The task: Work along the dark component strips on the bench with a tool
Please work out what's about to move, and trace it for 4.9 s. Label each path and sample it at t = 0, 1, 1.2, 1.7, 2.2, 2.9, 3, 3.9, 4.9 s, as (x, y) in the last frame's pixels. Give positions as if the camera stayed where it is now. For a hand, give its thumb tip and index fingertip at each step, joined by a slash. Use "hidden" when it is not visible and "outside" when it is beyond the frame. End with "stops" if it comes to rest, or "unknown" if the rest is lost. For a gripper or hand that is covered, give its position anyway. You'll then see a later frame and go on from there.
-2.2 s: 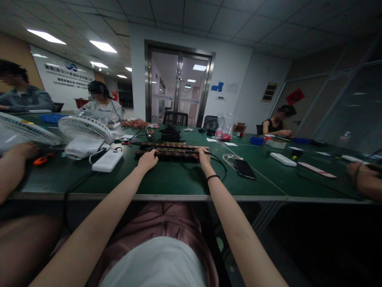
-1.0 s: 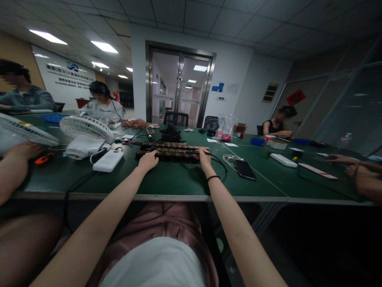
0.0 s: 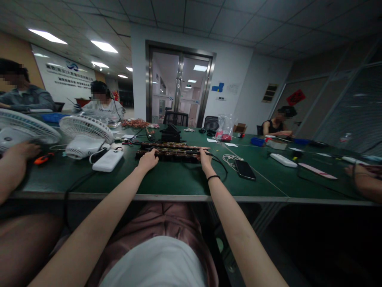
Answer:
right hand: (200, 150)/(198, 152) (199, 148)/(200, 153) (199, 145)/(200, 151) (200, 142)/(199, 150) (200, 145)/(198, 148) (194, 146)/(192, 149) stops

